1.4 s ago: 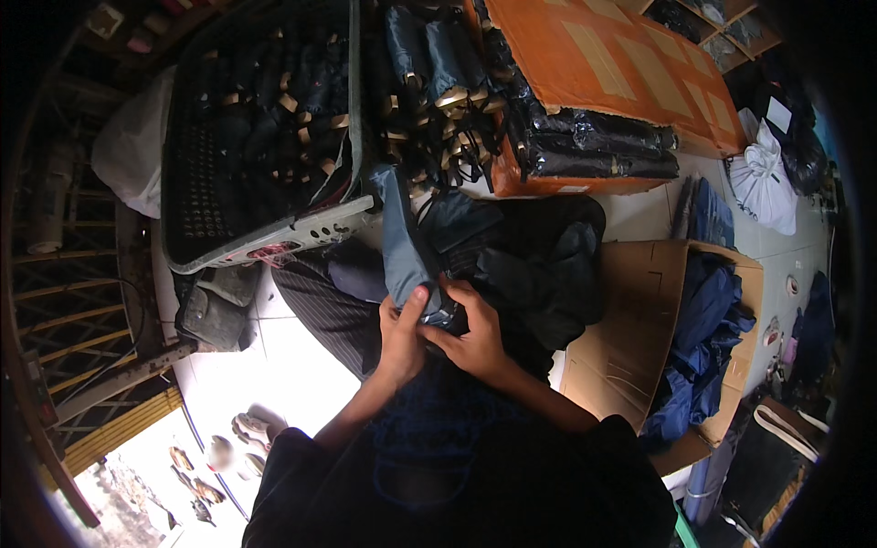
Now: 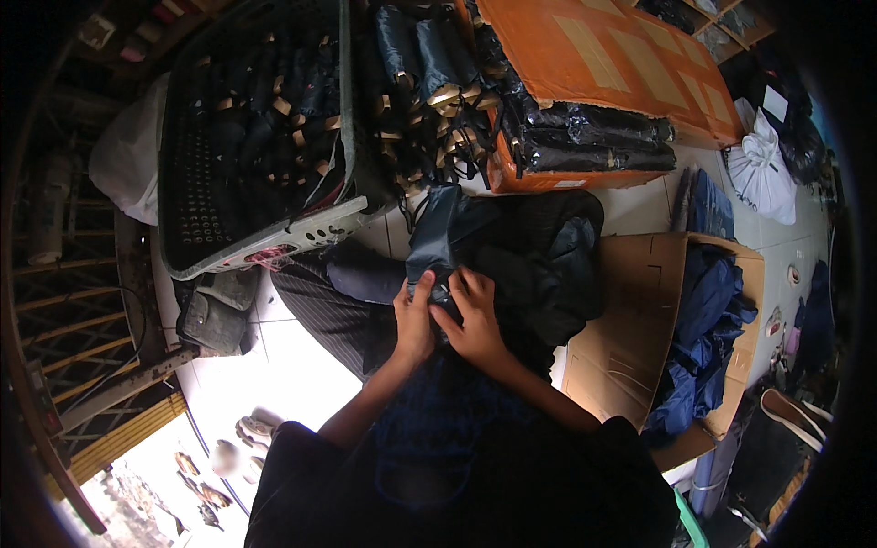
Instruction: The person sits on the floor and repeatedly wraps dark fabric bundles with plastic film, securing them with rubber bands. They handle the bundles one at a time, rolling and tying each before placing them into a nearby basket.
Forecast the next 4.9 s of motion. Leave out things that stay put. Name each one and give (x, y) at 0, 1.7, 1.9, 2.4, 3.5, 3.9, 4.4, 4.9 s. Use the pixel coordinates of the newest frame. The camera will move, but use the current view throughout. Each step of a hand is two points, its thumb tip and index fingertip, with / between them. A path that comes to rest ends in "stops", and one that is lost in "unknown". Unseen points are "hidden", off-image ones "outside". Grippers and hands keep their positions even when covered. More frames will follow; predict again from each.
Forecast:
blue-grey umbrella sleeve: (434, 240) (467, 244) (464, 242) (469, 235) (423, 213) (415, 201) (435, 195) (440, 175)
folded black umbrella with tan handle: (443, 299) (466, 322) (469, 325) (471, 328) (464, 280) (465, 270) (465, 261) (474, 272)
left hand: (427, 273)/(433, 270) (434, 287)/(433, 287) (444, 297)/(445, 297) (449, 295)/(445, 284) (439, 274)/(429, 252) (428, 275)/(430, 256) (430, 252)/(438, 236) (430, 219)/(397, 170)
right hand: (435, 310)/(455, 273) (473, 276)/(463, 269) (478, 278)/(467, 272) (471, 282)/(468, 264) (451, 291)/(463, 267) (444, 285)/(470, 261) (448, 270)/(480, 251) (449, 279)/(477, 247)

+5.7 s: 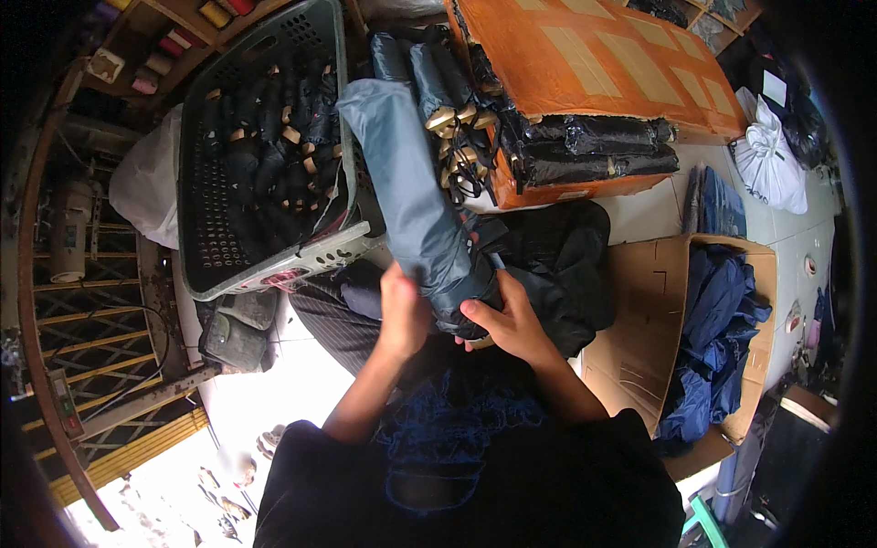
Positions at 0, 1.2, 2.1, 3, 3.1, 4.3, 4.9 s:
blue-grey umbrella sleeve: (407, 192) (365, 217) (379, 204) (385, 210) (383, 212) (411, 178) (379, 210)
folded black umbrella with tan handle: (473, 295) (453, 294) (457, 286) (457, 294) (456, 294) (461, 266) (443, 288)
left hand: (401, 282)/(441, 224) (418, 262)/(416, 227) (432, 269)/(444, 239) (423, 274)/(455, 242) (418, 272)/(457, 243) (430, 253)/(422, 248) (402, 231)/(429, 220)
right hand: (458, 306)/(458, 277) (443, 325)/(450, 262) (436, 313)/(459, 251) (441, 315)/(452, 265) (439, 312)/(448, 263) (444, 273)/(471, 218) (434, 285)/(446, 237)

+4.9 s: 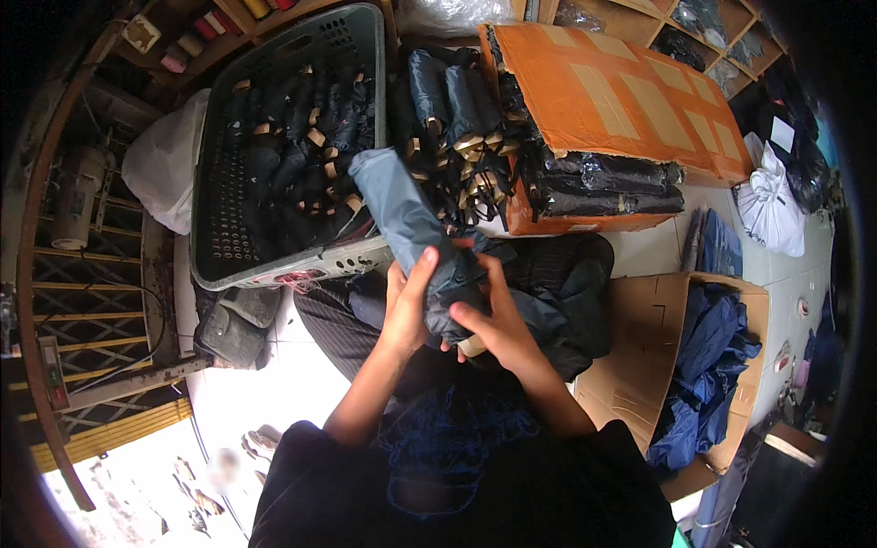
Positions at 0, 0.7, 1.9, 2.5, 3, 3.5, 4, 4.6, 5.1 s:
blue-grey umbrella sleeve: (406, 223) (430, 218) (440, 229) (440, 227) (437, 230) (446, 230) (431, 212) (447, 225) (456, 342)
folded black umbrella with tan handle: (459, 304) (477, 308) (486, 320) (484, 318) (483, 321) (474, 316) (471, 295) (491, 283) (497, 328)
left hand: (428, 247)/(450, 238) (465, 261)/(466, 244) (444, 291)/(442, 279) (442, 288)/(437, 282) (433, 296)/(445, 282) (435, 300)/(446, 282) (455, 291)/(449, 271) (468, 278)/(468, 259) (468, 334)/(484, 321)
right hand: (452, 300)/(465, 256) (473, 292)/(458, 274) (493, 289)/(466, 326) (500, 278)/(460, 316) (499, 293)/(453, 319) (464, 300)/(460, 301) (445, 303)/(476, 286) (480, 298)/(510, 280) (498, 347)/(509, 324)

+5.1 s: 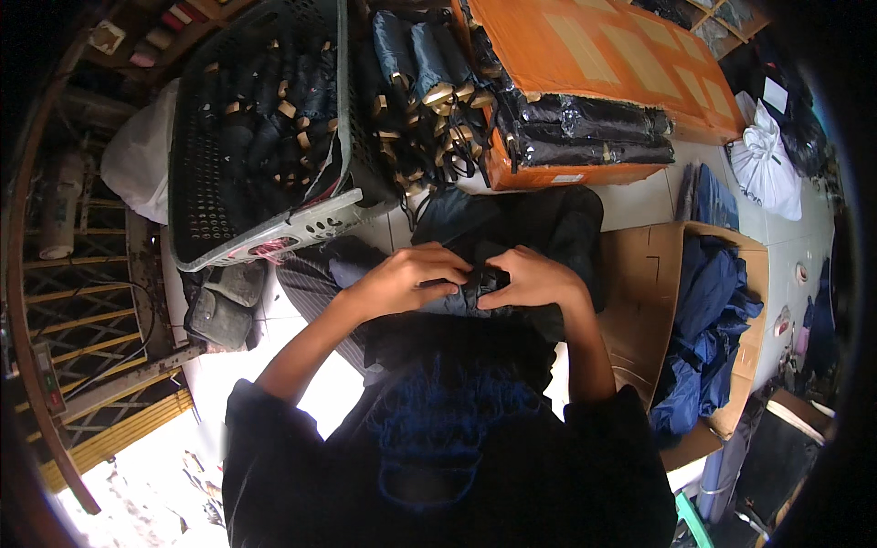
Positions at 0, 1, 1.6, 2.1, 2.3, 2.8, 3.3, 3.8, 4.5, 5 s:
blue-grey umbrella sleeve: (438, 301) (414, 348) (420, 330) (434, 306) (441, 313) (443, 319) (440, 326) (447, 331) (449, 297) (448, 270)
folded black umbrella with tan handle: (481, 285) (463, 303) (450, 304) (430, 241) (431, 251) (439, 254) (433, 258) (434, 265) (446, 231) (452, 205)
left hand: (450, 292)/(466, 277) (431, 322)/(433, 320) (419, 321)/(414, 316) (411, 286)/(409, 282) (411, 300)/(409, 295) (418, 315)/(408, 305) (418, 315)/(405, 305) (413, 318)/(411, 318) (419, 270)/(418, 268) (426, 251)/(422, 240)
right hand: (484, 305)/(495, 281) (448, 310)/(465, 304) (434, 275)/(448, 302) (427, 236)/(428, 205) (424, 250)/(423, 222) (430, 252)/(438, 221) (421, 257)/(433, 222) (419, 266)/(436, 234) (432, 227)/(450, 196) (439, 194)/(463, 166)

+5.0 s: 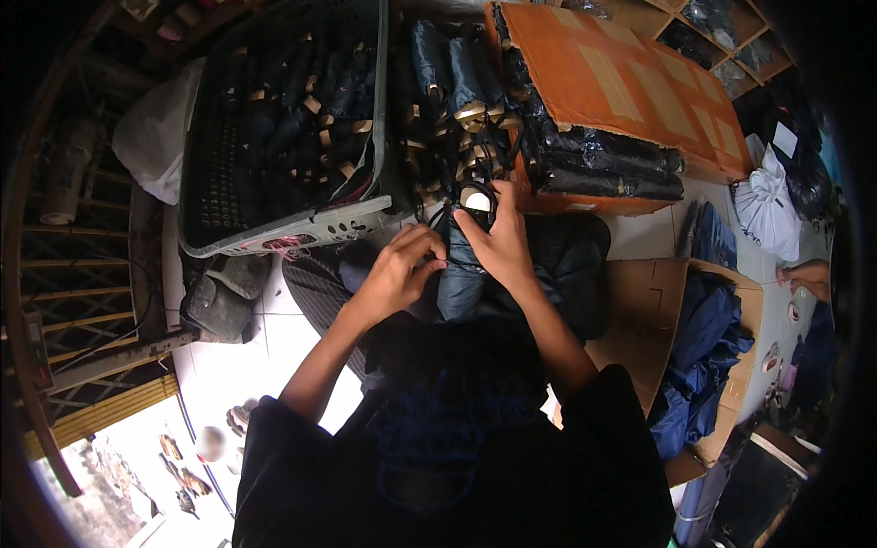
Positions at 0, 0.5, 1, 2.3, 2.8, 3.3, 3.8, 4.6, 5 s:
blue-grey umbrella sleeve: (462, 285) (450, 283) (460, 293) (450, 308) (460, 317) (454, 295) (467, 297) (439, 294) (437, 301)
folded black umbrella with tan handle: (471, 222) (469, 206) (461, 218) (456, 230) (447, 244) (458, 222) (468, 214) (457, 217) (450, 220)
left hand: (442, 265)/(440, 254) (440, 251)/(436, 244) (447, 270)/(443, 262) (444, 279)/(437, 268) (447, 280)/(443, 273) (438, 263)/(430, 252) (450, 238)/(444, 233) (432, 250)/(439, 245) (443, 265)/(445, 244)
right hand: (460, 211)/(486, 185) (460, 190)/(493, 168) (451, 201)/(477, 174) (446, 215)/(472, 195) (434, 245)/(449, 214) (447, 209)/(459, 188) (457, 209)/(467, 179) (449, 200)/(470, 178) (443, 203)/(464, 182)

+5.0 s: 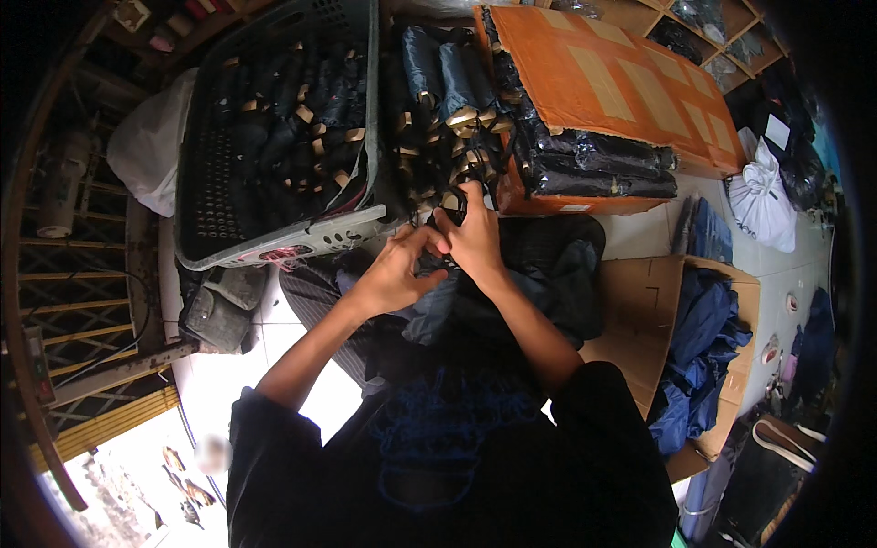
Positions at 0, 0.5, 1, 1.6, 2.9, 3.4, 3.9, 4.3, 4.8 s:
blue-grey umbrella sleeve: (434, 307) (431, 309) (421, 317) (399, 318) (415, 311) (419, 317) (417, 329) (428, 316) (431, 334)
folded black umbrella with tan handle: (445, 226) (436, 227) (437, 232) (443, 230) (443, 234) (450, 236) (444, 234) (453, 241) (465, 257)
left hand: (440, 271)/(441, 251) (436, 267)/(432, 258) (424, 278)/(426, 269) (426, 269)/(425, 257) (428, 285)/(429, 264) (434, 284)/(432, 271) (441, 290)/(449, 285) (436, 280)/(433, 270) (457, 284)/(450, 277)
right hand: (438, 209)/(458, 188) (430, 249)/(433, 181) (430, 259)/(439, 190) (429, 249)/(460, 197) (430, 253)/(462, 202) (438, 253)/(467, 207) (426, 251)/(459, 207) (439, 259)/(461, 206) (456, 290)/(467, 219)

